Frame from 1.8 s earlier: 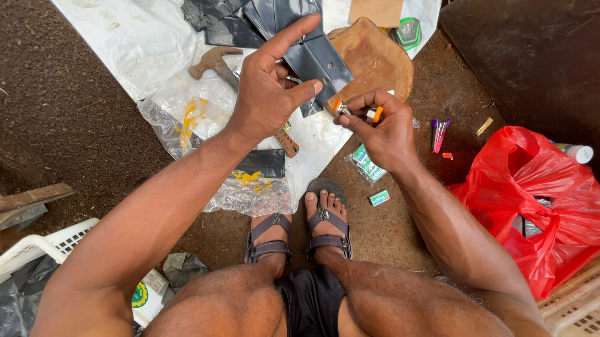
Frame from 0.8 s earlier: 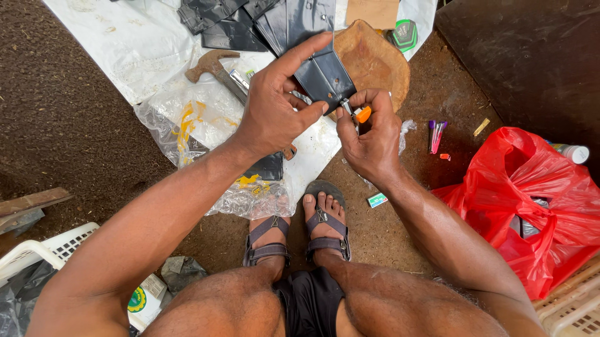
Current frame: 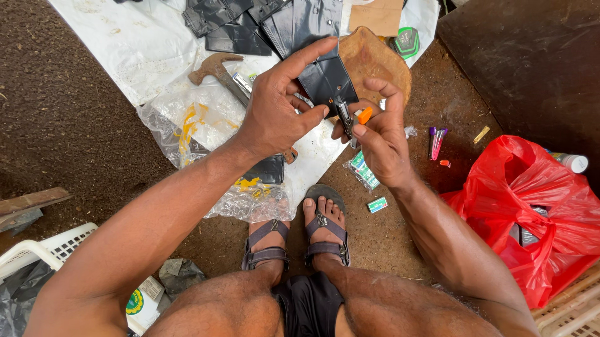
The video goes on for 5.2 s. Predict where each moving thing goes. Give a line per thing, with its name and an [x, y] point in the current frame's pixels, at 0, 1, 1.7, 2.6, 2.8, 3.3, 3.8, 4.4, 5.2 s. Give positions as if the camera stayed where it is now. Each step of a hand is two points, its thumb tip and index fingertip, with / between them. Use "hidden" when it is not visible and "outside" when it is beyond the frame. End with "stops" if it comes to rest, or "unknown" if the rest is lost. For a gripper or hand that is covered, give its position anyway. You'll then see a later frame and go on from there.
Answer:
small orange and metal stapler: [351, 119] [349, 126] [345, 128] [348, 128] [350, 126] [343, 129] [342, 129] [344, 127] [354, 124]
left hand: [323, 108]/[332, 40] [319, 115]/[338, 45] [328, 116]/[338, 44] [327, 115]/[335, 41] [327, 117]/[336, 42] [326, 116]/[334, 43] [326, 117]/[336, 45] [332, 119]/[338, 45] [329, 124]/[332, 51]
right hand: [357, 129]/[370, 83] [364, 127]/[346, 108] [360, 129]/[343, 110] [366, 129]/[342, 107] [371, 124]/[344, 107] [358, 128]/[345, 107] [356, 128]/[339, 111] [354, 123]/[343, 112] [365, 116]/[348, 109]

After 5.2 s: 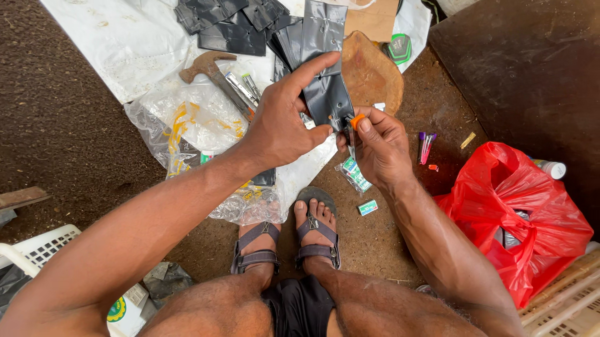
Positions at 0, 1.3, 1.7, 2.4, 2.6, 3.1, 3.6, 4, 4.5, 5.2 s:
stack of black plastic bags: [320, 66] [319, 67] [322, 67] [322, 68] [318, 72] [315, 77] [311, 84] [308, 78] [301, 65] [312, 73]
small orange and metal stapler: [352, 129] [353, 130] [342, 134] [341, 134] [385, 121] [377, 119] [379, 118] [383, 111] [346, 129] [341, 131]
left hand: [329, 129]/[335, 57] [322, 98]/[334, 49] [327, 103]/[340, 50] [318, 103]/[336, 55] [312, 116]/[331, 58] [313, 84]/[319, 84] [293, 76]/[285, 23] [322, 105]/[323, 61] [319, 100]/[310, 38] [328, 110]/[327, 57]
right hand: [363, 122]/[347, 114] [367, 121]/[347, 116] [354, 128]/[335, 120] [353, 129]/[338, 123] [353, 118]/[355, 121] [336, 119]/[347, 119] [345, 112]/[348, 112] [355, 110]/[352, 116] [360, 125]/[340, 111] [350, 125]/[330, 118]

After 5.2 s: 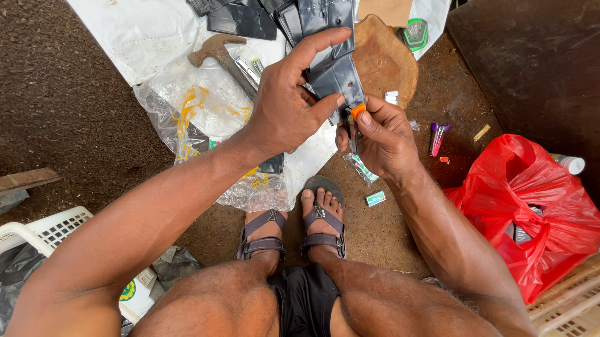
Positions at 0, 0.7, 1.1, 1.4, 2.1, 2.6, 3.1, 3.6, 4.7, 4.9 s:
stack of black plastic bags: [326, 56] [329, 61] [329, 61] [331, 62] [333, 62] [333, 60] [334, 62] [332, 65] [323, 72] [324, 64]
small orange and metal stapler: [354, 120] [354, 118] [354, 118] [354, 118] [365, 112] [357, 127] [350, 124] [387, 114] [393, 103] [393, 98]
left hand: [341, 96]/[343, 38] [338, 96]/[344, 44] [337, 97]/[342, 45] [340, 99]/[345, 46] [342, 100]/[350, 44] [342, 95]/[349, 44] [345, 98]/[350, 47] [329, 100]/[345, 46] [331, 89]/[339, 61] [337, 95]/[338, 50]
right hand: [364, 114]/[343, 106] [364, 113]/[347, 108] [364, 115]/[348, 111] [362, 114]/[352, 112] [374, 108]/[363, 105] [366, 122]/[346, 115] [359, 121]/[346, 117] [363, 124]/[355, 104] [358, 97]/[363, 104] [361, 97]/[361, 100]

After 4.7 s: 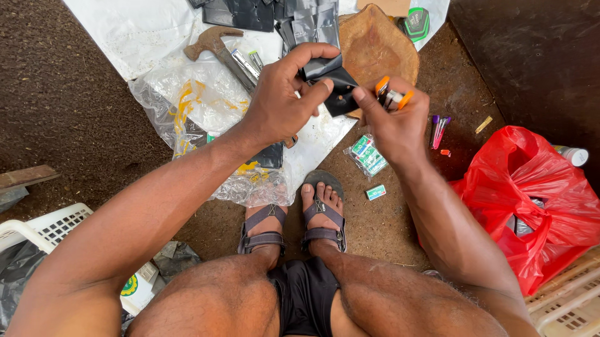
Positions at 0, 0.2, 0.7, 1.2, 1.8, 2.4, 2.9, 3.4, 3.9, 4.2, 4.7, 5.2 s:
stack of black plastic bags: [321, 66] [321, 57] [314, 42] [327, 55] [328, 60] [325, 56] [323, 53] [326, 57] [323, 64] [317, 56] [319, 71] [319, 65]
small orange and metal stapler: [392, 96] [392, 91] [352, 111] [353, 110] [350, 110] [362, 106] [357, 115] [345, 116] [393, 103] [379, 102] [379, 105] [386, 95]
left hand: [328, 83]/[336, 54] [335, 89]/[335, 43] [329, 76]/[325, 26] [339, 86]/[341, 40] [337, 92]/[344, 40] [334, 90]/[340, 41] [336, 86]/[335, 38] [338, 89]/[342, 40] [323, 92]/[339, 45] [320, 63]/[328, 61] [304, 64]/[329, 49] [333, 96]/[335, 52]
right hand: [356, 91]/[361, 98] [359, 91]/[359, 94] [366, 104]/[346, 96] [364, 104]/[344, 99] [358, 107]/[347, 104] [370, 101]/[357, 96] [366, 110]/[348, 101] [351, 114]/[338, 105] [361, 105]/[358, 96] [336, 109]/[349, 92] [345, 98]/[349, 92] [355, 90]/[357, 99]

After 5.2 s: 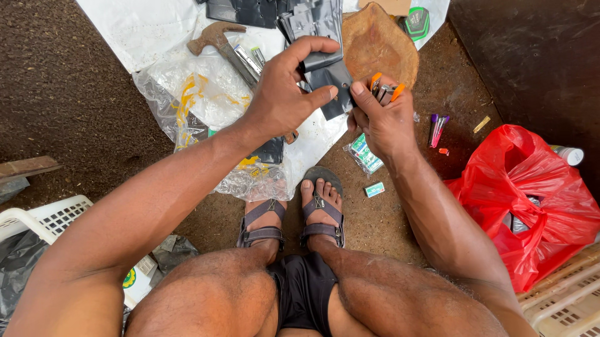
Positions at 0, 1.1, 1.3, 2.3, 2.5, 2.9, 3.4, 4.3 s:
stack of black plastic bags: [321, 60] [324, 51] [325, 51] [318, 48] [319, 48] [322, 50] [319, 48] [321, 58]
small orange and metal stapler: [385, 91] [350, 103] [350, 103] [358, 99] [360, 99] [359, 95] [342, 110] [402, 90]
left hand: [334, 91]/[337, 48] [336, 79]/[341, 35] [336, 79]/[341, 35] [330, 81]/[335, 34] [331, 81]/[335, 35] [333, 84]/[338, 37] [333, 78]/[336, 36] [327, 82]/[335, 46]
right hand: [356, 86]/[357, 94] [355, 98]/[343, 95] [357, 98]/[344, 96] [365, 94]/[352, 90] [367, 92]/[354, 90] [362, 89]/[355, 92] [350, 104]/[335, 99] [370, 88]/[367, 90]

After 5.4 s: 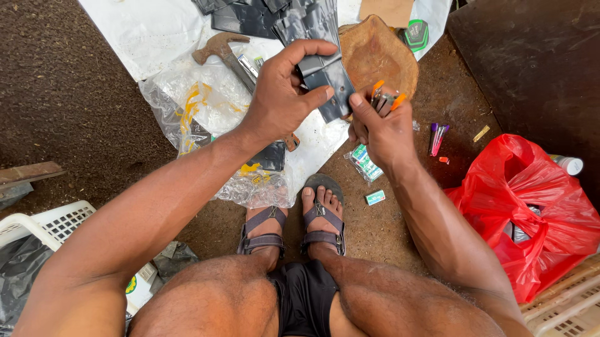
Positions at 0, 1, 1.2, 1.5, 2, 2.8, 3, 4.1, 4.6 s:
small orange and metal stapler: [386, 99] [352, 109] [351, 109] [352, 110] [361, 107] [352, 116] [347, 115] [380, 99] [384, 104]
left hand: [332, 92]/[334, 54] [339, 85]/[345, 47] [339, 85]/[344, 49] [337, 89]/[344, 49] [337, 89]/[342, 48] [335, 81]/[341, 40] [336, 84]/[343, 43] [323, 64]/[333, 57] [303, 58]/[331, 44]
right hand: [353, 97]/[354, 104] [365, 97]/[345, 98] [364, 98]/[347, 100] [361, 100]/[346, 105] [373, 95]/[353, 95] [367, 104]/[349, 110] [360, 104]/[346, 111] [339, 109]/[354, 91] [351, 94]/[355, 94]

